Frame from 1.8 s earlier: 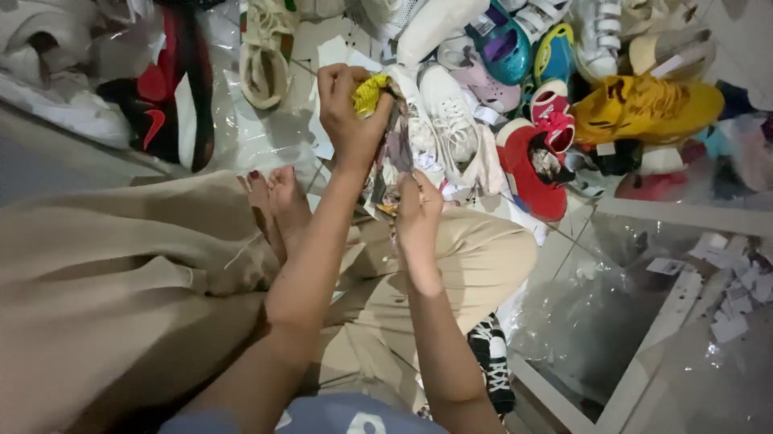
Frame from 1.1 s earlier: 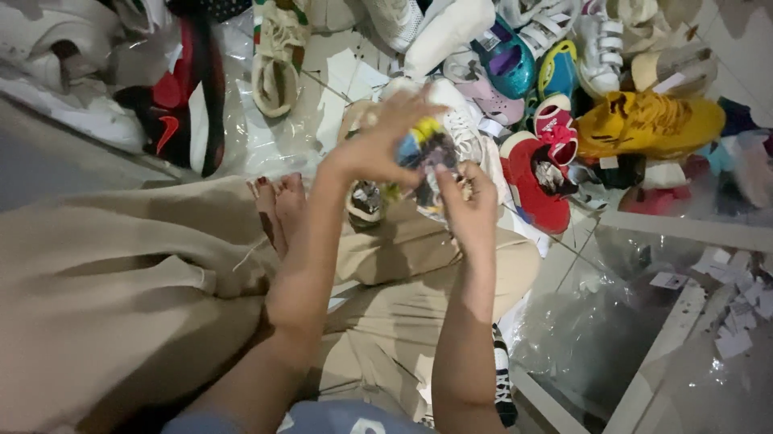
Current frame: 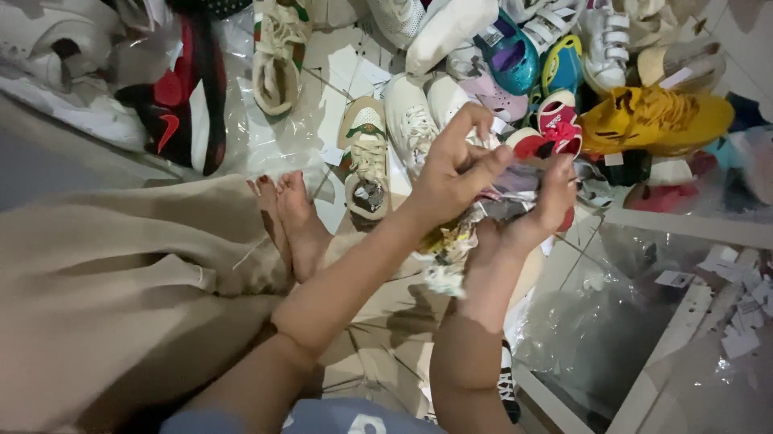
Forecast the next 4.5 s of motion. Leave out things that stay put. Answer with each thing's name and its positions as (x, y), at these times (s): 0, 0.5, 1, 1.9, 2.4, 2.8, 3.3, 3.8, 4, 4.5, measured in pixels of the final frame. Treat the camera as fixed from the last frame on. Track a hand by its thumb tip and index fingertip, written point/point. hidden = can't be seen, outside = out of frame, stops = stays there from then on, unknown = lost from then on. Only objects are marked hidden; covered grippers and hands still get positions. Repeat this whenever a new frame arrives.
crumpled yellow, blue and grey printed paper: (477, 211) (398, 125) (274, 98) (313, 140) stops
grey and white paper wad: hidden (534, 176) (407, 185) (363, 189) (360, 202) (366, 204) (367, 203) (374, 199) (374, 196) (376, 208)
left hand: (516, 162)/(500, 141) (341, 56)/(339, 59) (350, 98)/(328, 64) (379, 156)/(360, 128) (376, 156)/(362, 132) (383, 163)/(362, 126) (384, 162)/(364, 128) (386, 175)/(366, 140) stops
right hand: (573, 162)/(541, 180) (597, 158)/(568, 168) (391, 184)/(407, 180) (370, 217)/(369, 209) (372, 211)/(372, 201) (353, 226)/(362, 217) (362, 227)/(363, 207) (377, 220)/(372, 215) (376, 222)/(371, 216) (377, 236)/(371, 227)

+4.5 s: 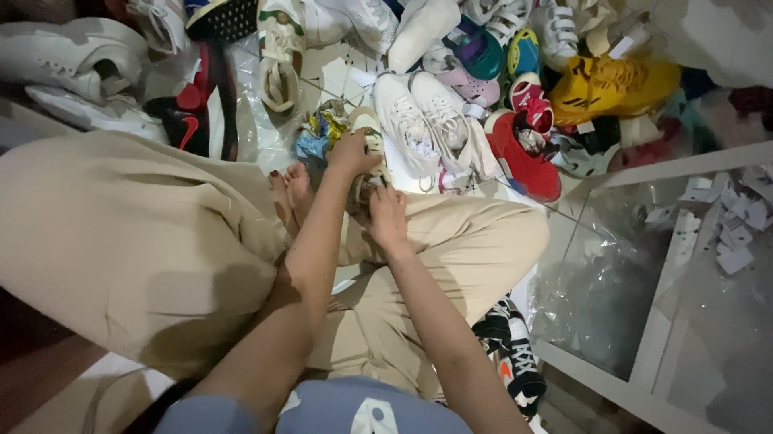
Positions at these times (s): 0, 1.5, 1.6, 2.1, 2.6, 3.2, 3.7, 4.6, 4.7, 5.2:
left hand: (384, 156)/(362, 134) (383, 163)/(360, 141) (383, 165)/(360, 141) (384, 169)/(362, 136) (369, 179)/(369, 127) (366, 171)/(360, 131) (369, 110)/(344, 78) (363, 124)/(348, 103) (368, 118)/(351, 100) (344, 113)/(346, 82)
right hand: (379, 214)/(374, 206) (371, 220)/(372, 216) (374, 217)/(373, 216) (374, 216)/(371, 213) (373, 215)/(373, 203) (365, 195)/(375, 181) (462, 167)/(478, 151) (367, 185)/(381, 180) (362, 184)/(380, 189) (429, 159)/(431, 151)

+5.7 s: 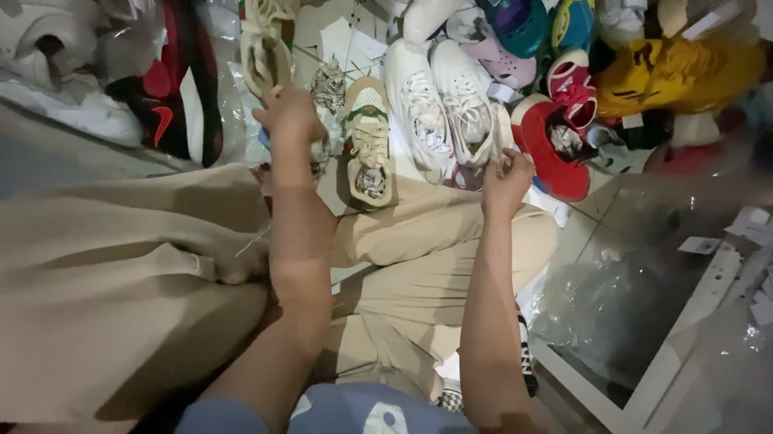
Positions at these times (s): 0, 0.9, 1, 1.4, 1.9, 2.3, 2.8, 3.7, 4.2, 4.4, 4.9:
crumpled yellow, blue and grey printed paper: (272, 135) (310, 142) stops
small white crumpled paper scrap: (329, 87) (331, 85) (328, 72) (488, 149) (534, 180) (530, 176) (471, 149) (460, 174) hidden hidden hidden
white lace-up sneaker: (464, 106) (462, 105) (463, 105) (468, 88) (468, 106) (462, 109) (456, 110) (457, 114) stops
left hand: (312, 131)/(307, 112) (324, 104)/(323, 100) (330, 90)/(321, 75) (474, 146)/(494, 132) (456, 178)/(476, 148) (460, 176)/(467, 146) (455, 174)/(451, 173) (438, 184)/(451, 175) (439, 186)/(441, 187) (440, 179)/(447, 163) (436, 176)/(445, 169)
right hand: (495, 162)/(508, 148) (484, 162)/(491, 148) (489, 160)/(497, 146) (497, 148)/(489, 146) (542, 168)/(543, 161) (508, 176)/(542, 159) (465, 157)/(474, 136) (454, 158)/(467, 153) (461, 156)/(470, 147) (459, 163)/(457, 162) (448, 188)/(450, 183)

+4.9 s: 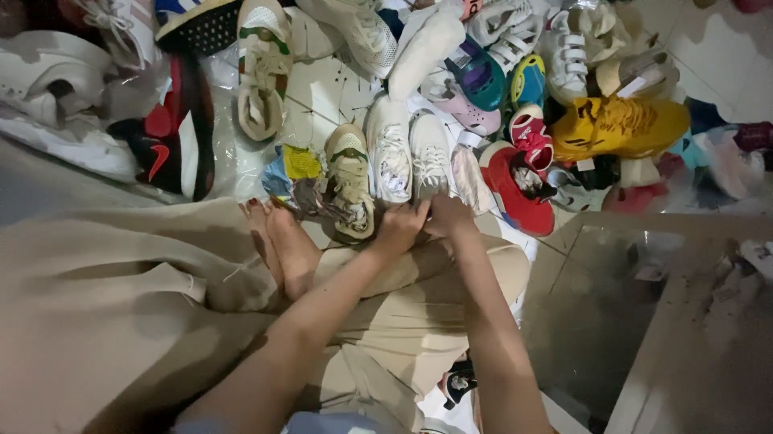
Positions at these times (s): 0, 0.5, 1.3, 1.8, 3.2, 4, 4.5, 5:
right hand: (426, 225)/(428, 221) (433, 204)/(439, 193) (428, 210)/(433, 200) (433, 190)/(443, 193) (431, 185)/(437, 182) (429, 200)/(428, 197) (429, 196)/(428, 193) (430, 185)/(436, 184)

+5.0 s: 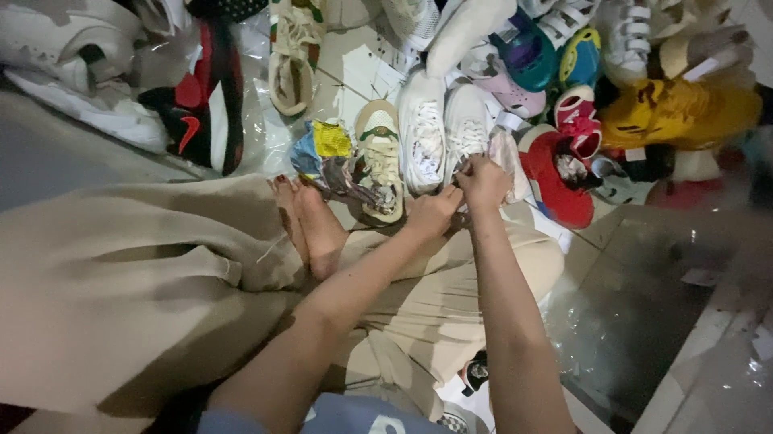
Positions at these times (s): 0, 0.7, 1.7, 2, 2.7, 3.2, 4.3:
small white crumpled paper scrap: hidden (472, 187) (451, 178) (450, 180) hidden hidden hidden
white lace-up sneaker: (467, 135) (461, 135) (450, 135) (455, 139) (461, 140) (463, 135) (471, 142)
left hand: (446, 200)/(453, 198) (447, 198)/(452, 190) (448, 218)/(449, 179) (450, 238)/(454, 206) (452, 217)/(456, 194) (455, 199)/(470, 165) (461, 206)/(473, 170)
right hand: (461, 174)/(468, 173) (454, 180)/(461, 173) (447, 174)/(476, 142) (452, 166)/(476, 154) (474, 177)/(487, 164) (496, 160)/(495, 160) (501, 194)/(526, 174)

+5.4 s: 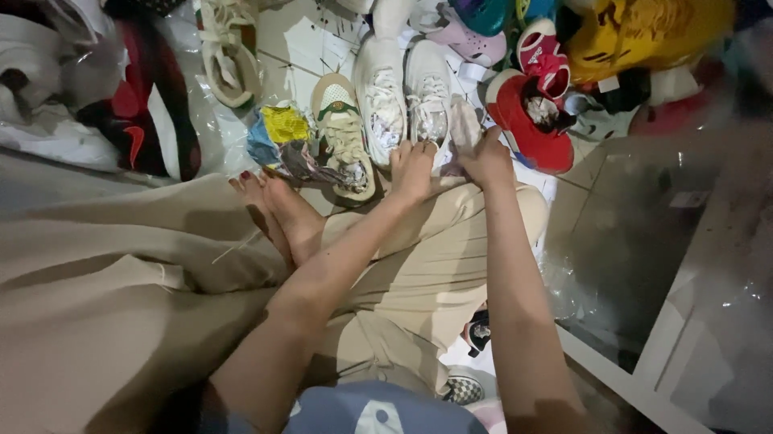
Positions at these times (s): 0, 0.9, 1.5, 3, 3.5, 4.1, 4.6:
small pale pink shoe: (466, 128) (486, 108) (465, 111) stops
red slip-on shoe: (531, 122) (531, 122) (527, 122) (520, 113) (481, 107) (488, 112) (487, 112)
left hand: (448, 181)/(433, 156) (428, 172)/(433, 160) (413, 166)/(416, 155) (443, 143)/(438, 126) (456, 138)/(418, 120) (463, 151)/(432, 123) (463, 155)/(438, 133)
right hand: (453, 156)/(484, 141) (471, 133)/(497, 116) (520, 130)/(529, 121) (528, 146)/(529, 126) (470, 173)/(461, 140) (471, 145)/(506, 92) (503, 130)/(506, 94)

